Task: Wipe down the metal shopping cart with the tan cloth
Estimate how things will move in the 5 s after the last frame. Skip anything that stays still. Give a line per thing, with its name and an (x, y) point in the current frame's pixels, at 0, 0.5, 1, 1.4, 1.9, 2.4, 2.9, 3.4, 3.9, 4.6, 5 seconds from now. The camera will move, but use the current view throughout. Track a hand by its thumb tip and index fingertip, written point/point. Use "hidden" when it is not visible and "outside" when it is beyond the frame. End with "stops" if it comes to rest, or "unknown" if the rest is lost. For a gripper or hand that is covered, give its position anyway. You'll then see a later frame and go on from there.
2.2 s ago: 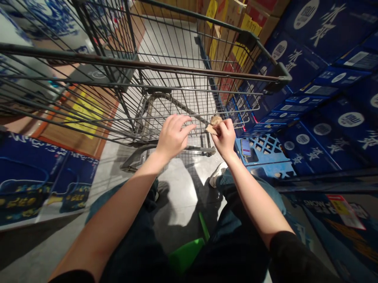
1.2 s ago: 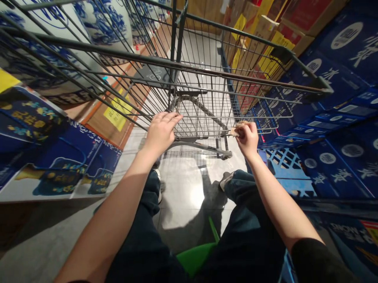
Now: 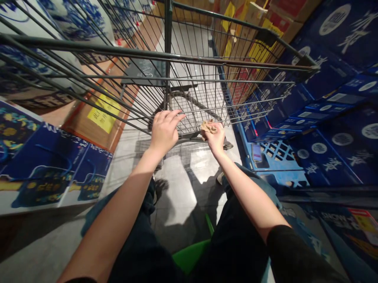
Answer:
tan cloth: (208, 127) (210, 125) (178, 141) (195, 130) (188, 135) stops
metal shopping cart: (180, 75) (176, 77) (175, 76) (173, 77) (171, 77) (170, 79) (172, 79) stops
left hand: (174, 127)/(185, 117) (167, 129)/(183, 116) (169, 129)/(183, 120) (169, 129)/(184, 123) (171, 129)/(184, 125) (173, 129)/(184, 126) stops
right hand: (208, 130)/(209, 127) (207, 127)/(209, 125) (177, 142)/(171, 138) (195, 131)/(190, 130) (189, 143)/(180, 138) (188, 147)/(178, 139) (189, 148)/(182, 137) (184, 149)/(181, 135) (186, 149)/(182, 137) (186, 146)/(182, 135) (186, 142)/(182, 136)

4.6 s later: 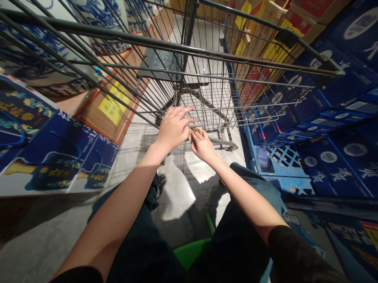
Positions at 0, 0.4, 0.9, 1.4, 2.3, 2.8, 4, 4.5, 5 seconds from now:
tan cloth: (196, 131) (195, 131) (199, 132) (203, 130) (202, 131) stops
left hand: (185, 125)/(195, 123) (187, 128)/(195, 126) (182, 129)/(190, 125) (188, 138)/(194, 129) (186, 138)/(192, 133) (188, 138)/(192, 134) stops
right hand: (193, 143)/(190, 132) (194, 139)/(190, 133) (199, 141)/(196, 133) (203, 137)/(199, 132) (201, 146)/(197, 132) (201, 142)/(198, 131) (206, 135)/(202, 127) (205, 138)/(203, 131) (206, 136)/(200, 133)

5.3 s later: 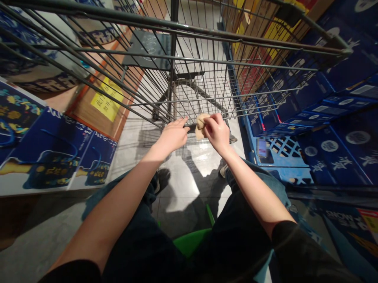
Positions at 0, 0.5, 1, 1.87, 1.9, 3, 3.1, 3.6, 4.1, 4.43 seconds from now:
tan cloth: (201, 125) (208, 122) (209, 121) (208, 125) (208, 124) (207, 121) (209, 115) (209, 118) (209, 121) (208, 121)
right hand: (207, 125)/(202, 122) (202, 133)/(201, 122) (203, 134)/(201, 122) (203, 143)/(198, 132) (203, 143)/(198, 132) (212, 126)/(207, 118) (209, 128)/(206, 115) (203, 136)/(201, 123) (205, 136)/(203, 125) (205, 134)/(203, 126)

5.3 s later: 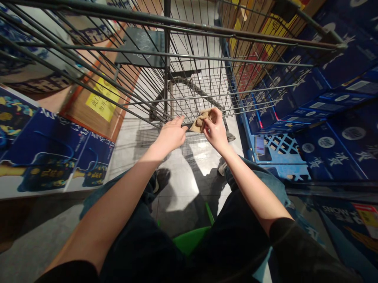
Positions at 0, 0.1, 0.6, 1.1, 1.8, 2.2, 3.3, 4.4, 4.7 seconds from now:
tan cloth: (201, 121) (202, 121) (203, 119) (204, 121) (209, 121) (213, 115) (213, 119) (228, 113) (226, 118)
right hand: (204, 127)/(201, 122) (203, 129)/(200, 123) (202, 132)/(199, 125) (202, 133)/(199, 129) (210, 127)/(207, 125) (212, 125)/(210, 119) (213, 124)/(211, 123) (225, 120)/(223, 117) (222, 124)/(223, 118)

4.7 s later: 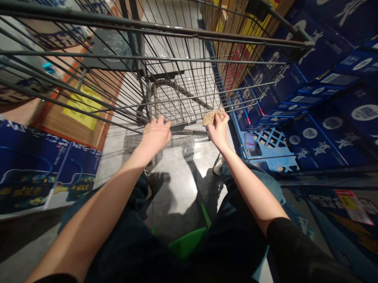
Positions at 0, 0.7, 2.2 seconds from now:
right hand: (208, 124)/(209, 118) (208, 124)/(208, 119) (216, 121)/(216, 119)

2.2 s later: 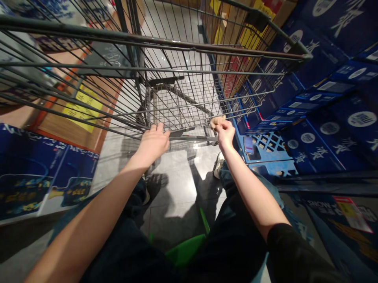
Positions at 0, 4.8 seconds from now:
tan cloth: (217, 122) (247, 115)
metal shopping cart: (162, 68) (179, 66)
left hand: (168, 139)/(166, 135) (195, 133)/(196, 119)
right hand: (216, 125)/(216, 123) (247, 116)/(248, 115)

